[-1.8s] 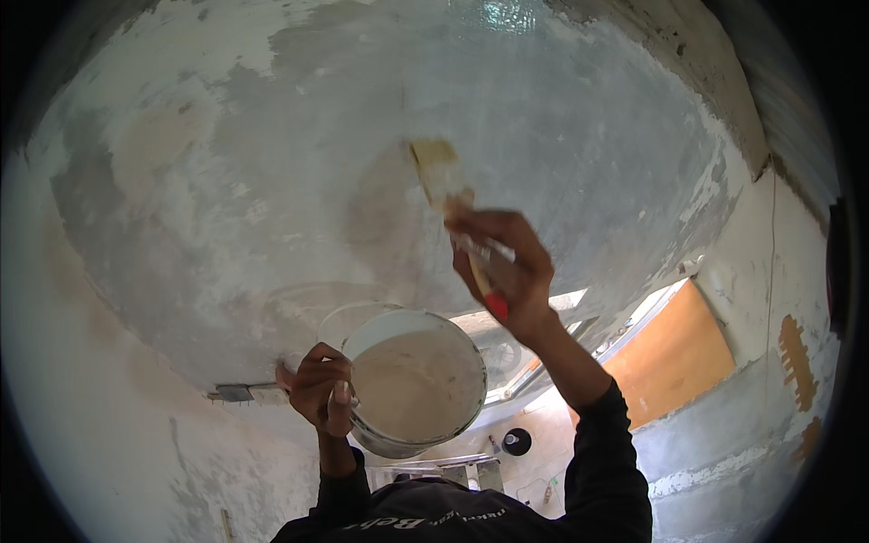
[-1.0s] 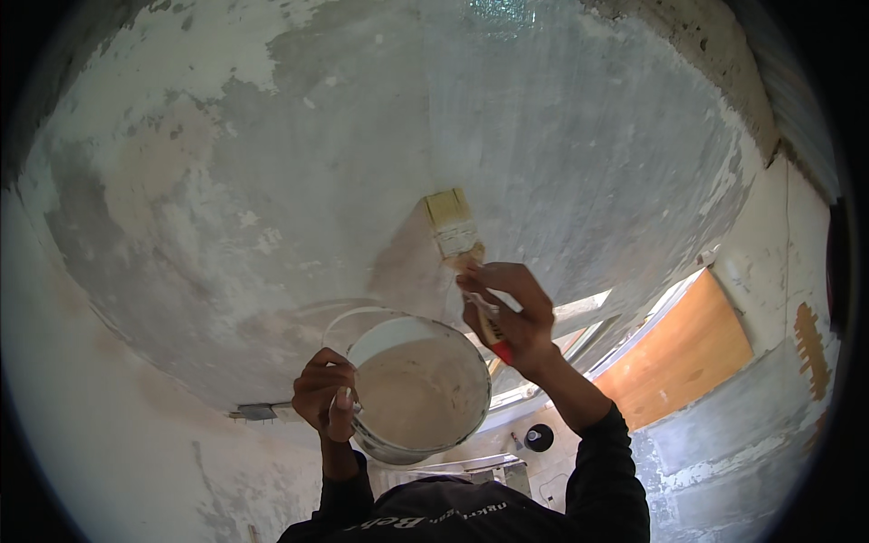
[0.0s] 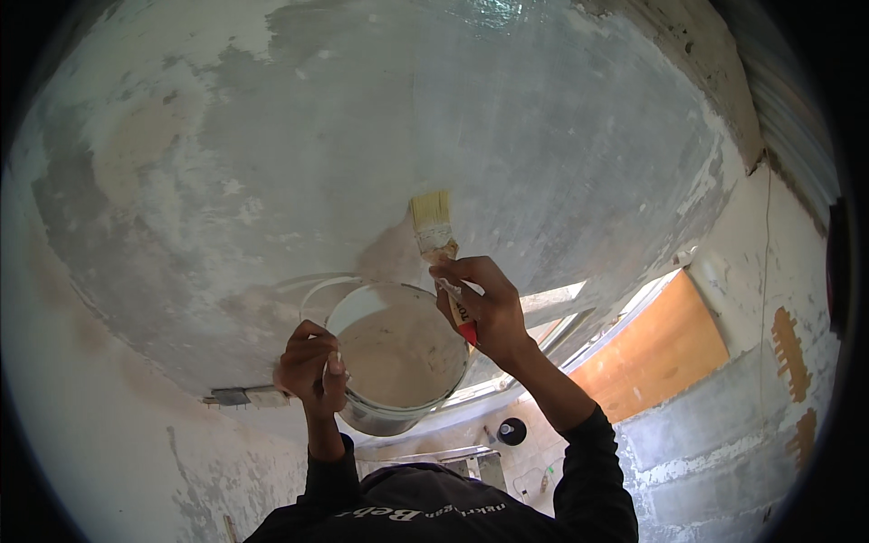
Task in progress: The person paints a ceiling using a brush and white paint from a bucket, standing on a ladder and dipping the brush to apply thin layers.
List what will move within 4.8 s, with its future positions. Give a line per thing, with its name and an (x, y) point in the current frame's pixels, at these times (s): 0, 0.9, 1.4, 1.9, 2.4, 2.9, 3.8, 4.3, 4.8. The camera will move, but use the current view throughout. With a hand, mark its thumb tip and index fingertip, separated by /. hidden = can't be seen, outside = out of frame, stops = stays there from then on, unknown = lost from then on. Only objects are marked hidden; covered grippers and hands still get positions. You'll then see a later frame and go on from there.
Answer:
paintbrush with red-tipped wooden handle: (443, 259) (466, 249) (441, 276) (434, 224) (470, 262) (453, 232) (454, 226) (450, 313) (437, 287)
white paint bucket: (396, 353) (398, 382) (394, 381) (399, 384) (394, 385) (385, 389) (379, 388) (377, 401) (381, 401)
left hand: (341, 357)/(338, 366) (352, 388)/(344, 394) (347, 381)/(341, 391) (347, 385)/(342, 392) (338, 383)/(334, 395) (326, 392)/(324, 402) (313, 383)/(315, 393) (299, 400)/(292, 410) (297, 411)/(296, 410)
right hand: (445, 297)/(440, 277) (456, 287)/(458, 269) (444, 302)/(439, 289) (434, 251)/(430, 235) (492, 279)/(478, 262) (480, 251)/(464, 240) (468, 243)/(459, 235) (466, 328)/(462, 321) (449, 297)/(443, 288)

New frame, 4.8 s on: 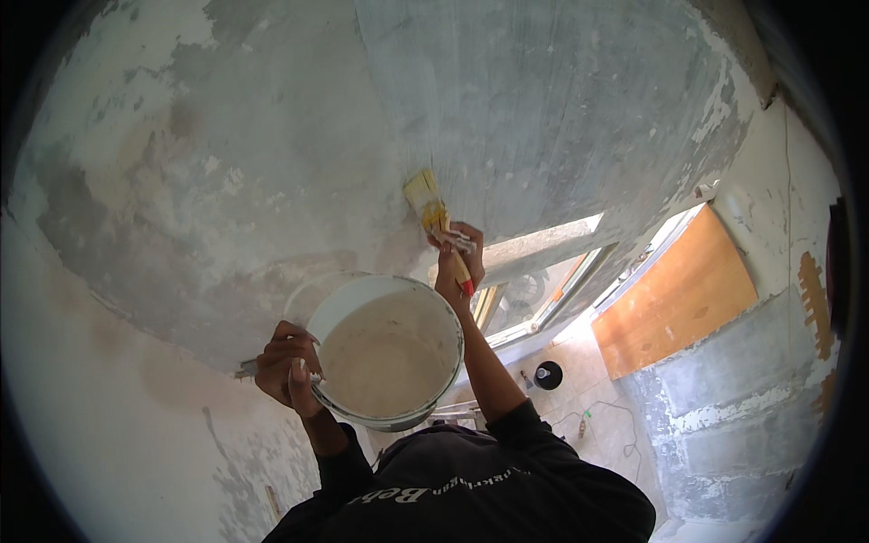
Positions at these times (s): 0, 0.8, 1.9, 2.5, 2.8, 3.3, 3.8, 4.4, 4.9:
paintbrush with red-tipped wooden handle: (439, 228) (443, 259) (435, 296) (435, 219) (445, 298) (443, 169) (443, 286) (434, 291) (443, 265)
white paint bucket: (384, 350) (383, 353) (371, 337) (373, 339) (375, 343) (374, 349) (371, 356) stops
left hand: (298, 369)/(302, 368) (305, 359)/(308, 366) (292, 336)/(298, 347) (294, 335)/(299, 347) (300, 342)/(302, 354) (295, 345)/(303, 363) (298, 350)/(304, 366) stops
right hand: (452, 237)/(445, 228) (451, 272)/(447, 265) (438, 313)/(436, 304) (442, 244)/(437, 230) (448, 304)/(446, 297) (456, 195)/(449, 182) (452, 294)/(446, 285) (436, 310)/(433, 299) (448, 281)/(442, 272)

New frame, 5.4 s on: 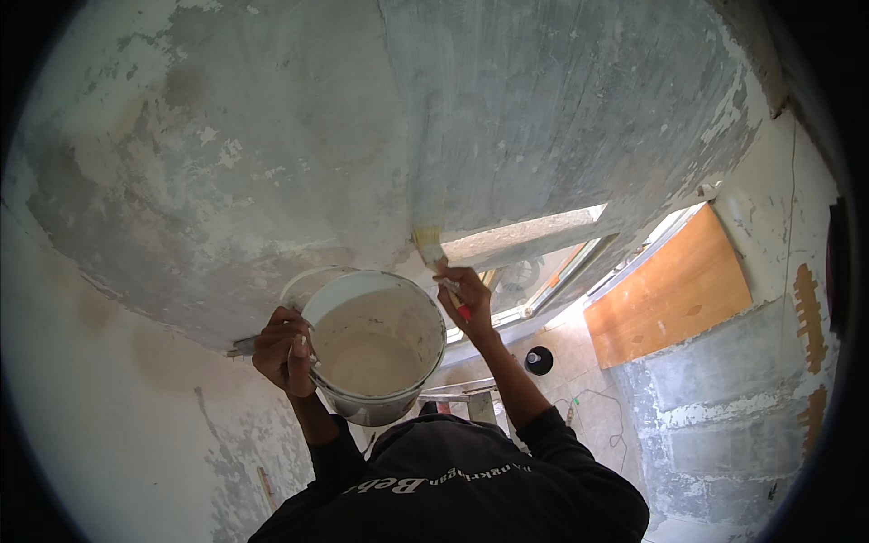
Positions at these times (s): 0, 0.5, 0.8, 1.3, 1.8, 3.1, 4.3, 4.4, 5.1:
paintbrush with red-tipped wooden handle: (440, 267) (455, 245) (473, 235) (450, 282) (476, 195) outside (421, 14) (418, 71) (434, 56)
white paint bucket: (372, 345) (381, 348) (379, 353) (394, 370) (413, 368) (384, 313) (385, 326) (382, 327) (398, 329)
left hand: (302, 340)/(306, 353) (310, 339)/(311, 353) (310, 348)/(309, 360) (329, 372)/(324, 384) (350, 364)/(347, 374) (300, 311)/(308, 319) (312, 320)/(317, 338) (311, 319)/(316, 340) (335, 318)/(339, 338)
right hand: (442, 288)/(439, 276) (459, 262)/(454, 252) (471, 255)/(469, 247) (452, 300)/(447, 290) (484, 214)/(479, 204) outside (459, 54)/(437, 48) (458, 99)/(435, 95) (472, 88)/(454, 88)

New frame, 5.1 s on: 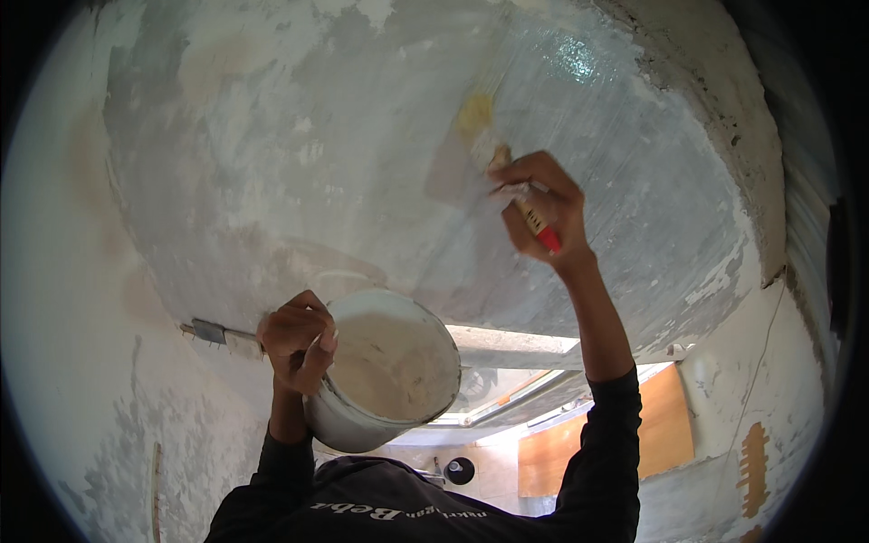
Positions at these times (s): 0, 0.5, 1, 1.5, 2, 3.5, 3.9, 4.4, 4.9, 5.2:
paintbrush with red-tipped wooden handle: (502, 163) (556, 102) (475, 211) (532, 127) (458, 258) (475, 218) (454, 279) (441, 288) (476, 233) (461, 243)
white paint bucket: (382, 367) (385, 373) (375, 373) (381, 379) (385, 383) (387, 389) stops
left hand: (333, 333)/(324, 353) (346, 343)/(331, 363) (336, 347)/(320, 369) (347, 348)/(331, 373) (357, 351)/(341, 374) (358, 363)/(341, 385) (348, 375)/(332, 394) (345, 381)/(333, 397) stops
right hand: (518, 200)/(507, 194) (565, 137)/(543, 121) (491, 242)/(488, 238) (535, 159)/(535, 159) (474, 284)/(469, 283) (473, 248)/(470, 246) (461, 298)/(460, 298) (445, 311)/(442, 310) (483, 253)/(473, 256) (460, 274)/(462, 273)

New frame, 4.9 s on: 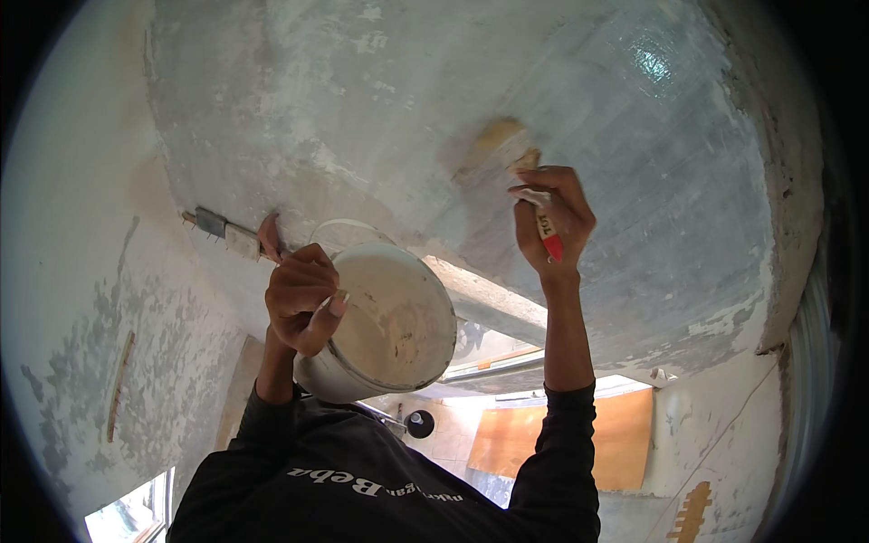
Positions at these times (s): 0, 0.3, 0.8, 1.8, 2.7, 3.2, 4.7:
paintbrush with red-tipped wooden handle: (525, 176) (505, 184) (467, 264) (406, 320) (394, 308) (373, 314) (405, 390)
white paint bucket: (379, 323) (381, 318) (382, 303) (383, 311) (373, 282) (385, 305) (402, 377)
left hand: (340, 297)/(325, 313) (339, 293)/(326, 307) (326, 272)/(312, 286) (350, 310)/(334, 326) (321, 274)/(313, 279) (325, 320)/(304, 314) (382, 368)/(365, 361)
right hand: (526, 200)/(516, 197) (494, 215)/(497, 214) (469, 294)/(471, 288) (411, 340)/(401, 322) (385, 318)/(384, 300) (374, 322)/(368, 310) (436, 370)/(436, 371)

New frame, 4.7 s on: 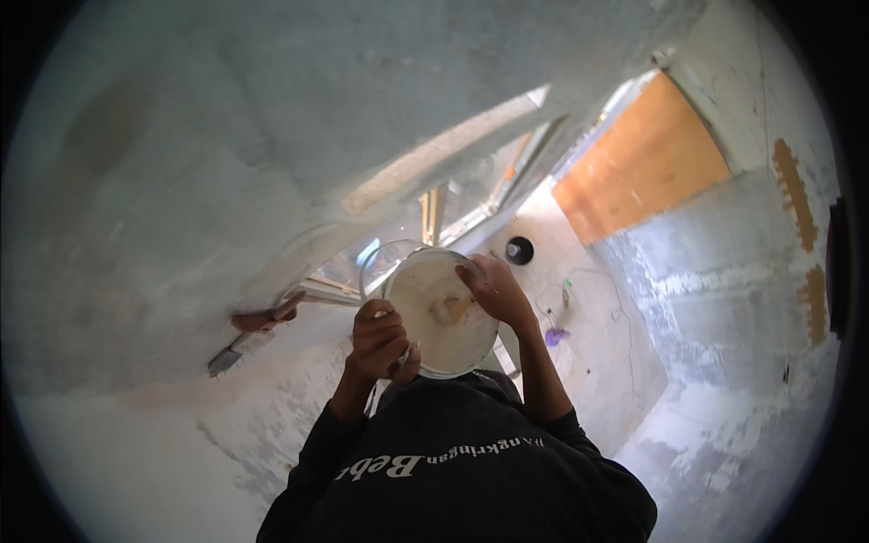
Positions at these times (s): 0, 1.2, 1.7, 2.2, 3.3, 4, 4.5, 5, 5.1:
white paint bucket: (439, 314) (499, 350) (493, 349) (491, 348) (484, 306) (460, 281) (497, 278) (511, 276) (515, 278)
left hand: (411, 340)/(395, 348) (477, 341)/(476, 326) (468, 342)/(475, 324) (466, 338)/(472, 321) (457, 293)/(459, 270) (426, 264)/(427, 240) (471, 255)/(475, 224) (488, 251)/(493, 226) (494, 252)/(499, 227)
right hand: (462, 267)/(465, 263) (530, 348)/(530, 349) (527, 351)/(527, 351) (521, 351)/(525, 349) (488, 329)/(491, 323) (468, 290)/(467, 287) (489, 273)/(491, 275) (512, 262)/(512, 264) (515, 267)/(515, 267)

